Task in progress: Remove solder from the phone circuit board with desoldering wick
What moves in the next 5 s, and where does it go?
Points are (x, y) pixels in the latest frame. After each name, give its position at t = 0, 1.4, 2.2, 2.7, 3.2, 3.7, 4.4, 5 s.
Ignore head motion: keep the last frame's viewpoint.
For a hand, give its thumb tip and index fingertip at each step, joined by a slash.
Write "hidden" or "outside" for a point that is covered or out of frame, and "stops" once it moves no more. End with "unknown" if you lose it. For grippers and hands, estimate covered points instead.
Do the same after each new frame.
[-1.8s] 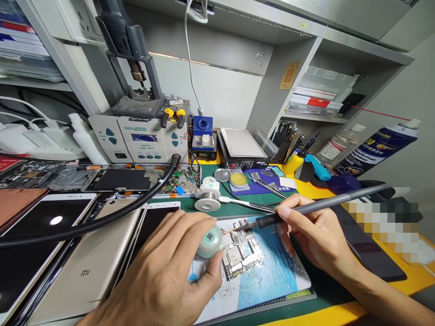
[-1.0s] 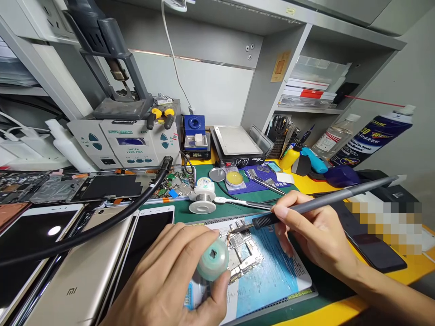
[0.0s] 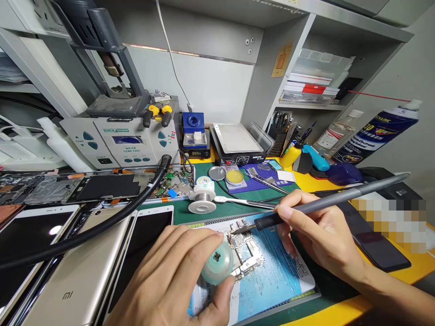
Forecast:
grey soldering iron: (304, 208) (304, 210) (304, 211) (302, 211) (301, 208) (304, 210) (307, 206) (310, 194)
green desoldering wick spool: (217, 262) (201, 246) (202, 253) (206, 263) (206, 257) (205, 252) (199, 247) (196, 227)
left hand: (216, 263)/(225, 243) (200, 246)/(208, 224) (199, 256)/(211, 230) (201, 261)/(218, 239) (202, 260)/(215, 238) (203, 254)/(215, 229) (198, 251)/(208, 229) (211, 219)/(203, 235)
right hand: (279, 206)/(283, 221) (277, 208)/(281, 222) (276, 208)/(280, 221) (275, 209)/(278, 222) (275, 206)/(279, 222) (278, 206)/(282, 221) (283, 200)/(287, 216) (288, 189)/(295, 203)

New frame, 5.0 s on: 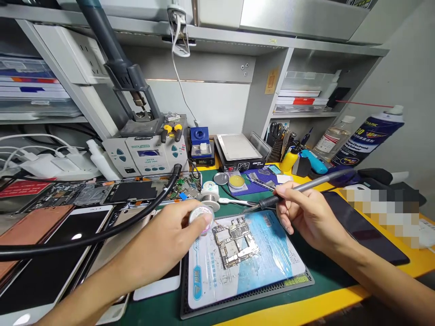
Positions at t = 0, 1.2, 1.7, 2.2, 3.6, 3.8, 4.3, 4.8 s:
grey soldering iron: (294, 191) (286, 198) (289, 206) (289, 215) (293, 221) stops
green desoldering wick spool: (202, 219) (211, 212) (211, 211) (211, 212) (215, 213) stops
left hand: (214, 212)/(208, 226) (220, 208)/(219, 212) (220, 209)/(218, 214) (219, 208)/(218, 213) (219, 210)/(223, 206) (220, 210)/(224, 205) (222, 209)/(223, 205) (222, 212)/(225, 208)
right hand: (275, 187)/(284, 200) (266, 199)/(271, 207) (270, 209)/(269, 212) (269, 215)/(268, 220) (273, 221)/(270, 226) stops

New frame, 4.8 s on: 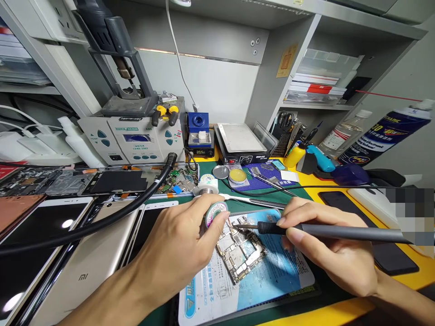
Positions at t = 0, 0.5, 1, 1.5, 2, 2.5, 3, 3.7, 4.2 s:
grey soldering iron: (313, 231) (312, 235) (314, 238) (316, 239) (321, 245) (316, 253) (312, 264) (310, 276) (310, 273)
right hand: (286, 227)/(282, 232) (285, 231)/(279, 238) (284, 232)/(280, 240) (287, 234)/(283, 240) (293, 242)/(288, 248) (293, 246)/(284, 252) (294, 258)/(284, 265) (294, 267)/(281, 267) (292, 263)/(279, 263)

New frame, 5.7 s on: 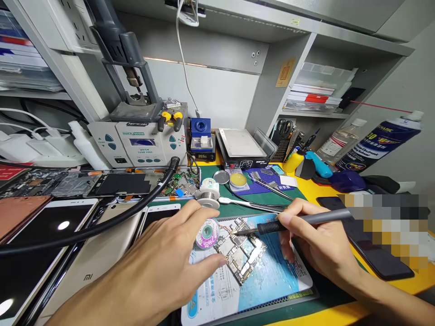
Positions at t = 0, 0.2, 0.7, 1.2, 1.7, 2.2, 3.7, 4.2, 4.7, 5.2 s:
grey soldering iron: (299, 222) (298, 222) (299, 223) (294, 221) (290, 218) (288, 217) (286, 200) (276, 178) (278, 192) (279, 195)
green desoldering wick spool: (207, 233) (207, 233) (206, 236) (206, 240) (202, 242) (203, 244) (190, 226) (193, 222) (195, 222) hidden
phone circuit board: (239, 248) (239, 248) (237, 243) (235, 238) stops
left hand: (217, 249)/(219, 218) (217, 248)/(220, 216) (221, 247)/(220, 219) (222, 249)/(218, 225) (219, 246)/(215, 234) (218, 248)/(214, 242) (201, 218)/(202, 223) (189, 221)/(203, 222) (180, 233)/(205, 223) unknown
right hand: (279, 212)/(287, 230) (278, 212)/(286, 230) (277, 214)/(285, 231) (274, 211)/(280, 227) (269, 210)/(273, 224) (265, 209)/(270, 224) (272, 193)/(274, 204) (258, 174)/(273, 187) (261, 196)/(261, 200) (260, 199)/(263, 205)

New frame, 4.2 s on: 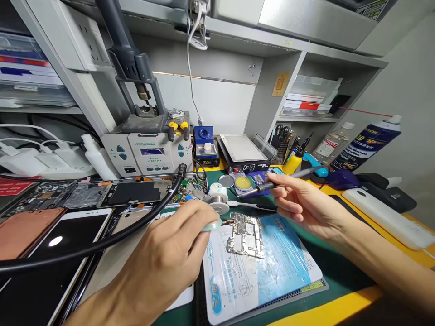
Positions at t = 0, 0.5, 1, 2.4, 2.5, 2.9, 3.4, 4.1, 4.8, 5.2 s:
grey soldering iron: (282, 180) (285, 193) (286, 195) (290, 202) (290, 202) (293, 199) (296, 191) (299, 223) (288, 246) (319, 220)
green desoldering wick spool: (211, 225) (210, 225) hidden (214, 222) (214, 221) (215, 224) (210, 225) (205, 232) (201, 231) (207, 227)
phone circuit board: (245, 235) (245, 235) (245, 235) (245, 235) (245, 235) (245, 235) (245, 235) (245, 235) (254, 248) (261, 254)
left hand: (207, 224)/(221, 224) (197, 237)/(220, 226) unknown
right hand: (266, 177)/(280, 188) (270, 197)/(270, 201) (269, 201)/(272, 206) (268, 209)/(271, 212) (269, 208)/(273, 211) (273, 204)/(278, 207) (273, 189)/(273, 194) (267, 212)/(256, 202) (277, 262)/(259, 231) (288, 221)/(283, 208)

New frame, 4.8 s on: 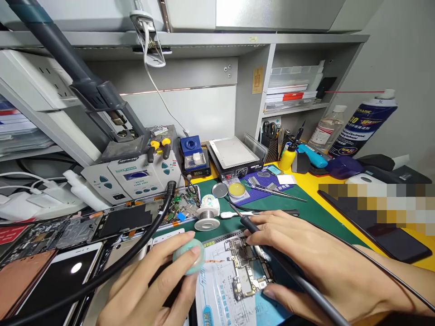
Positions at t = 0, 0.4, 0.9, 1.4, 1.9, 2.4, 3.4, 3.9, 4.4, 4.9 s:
grey soldering iron: (282, 261) (309, 230) (301, 192) (291, 201) (292, 209) (294, 223) (291, 225) (292, 228) (293, 230) (294, 226)
green desoldering wick spool: (189, 256) (193, 252) (194, 241) (212, 243) (228, 235) (228, 236) (230, 238) (233, 242) (234, 244) (232, 241)
phone circuit board: (248, 265) (256, 271) stops
left hand: (180, 264)/(198, 253) (178, 257)/(201, 250) (182, 246)/(196, 231) (217, 243)/(210, 225) (237, 232)/(224, 224) (236, 233)/(224, 226) (239, 234)/(230, 228) (240, 238)/(235, 230) (240, 240)/(232, 238) (239, 239)/(229, 248)
right hand: (274, 280)/(248, 249) (278, 234)/(268, 221) (274, 192)/(270, 200) (267, 209)/(268, 217) (272, 231)/(278, 234) (266, 244)/(268, 246) (264, 246)/(266, 249) (256, 246)/(269, 251) (258, 246)/(274, 254) (258, 250)/(272, 249)

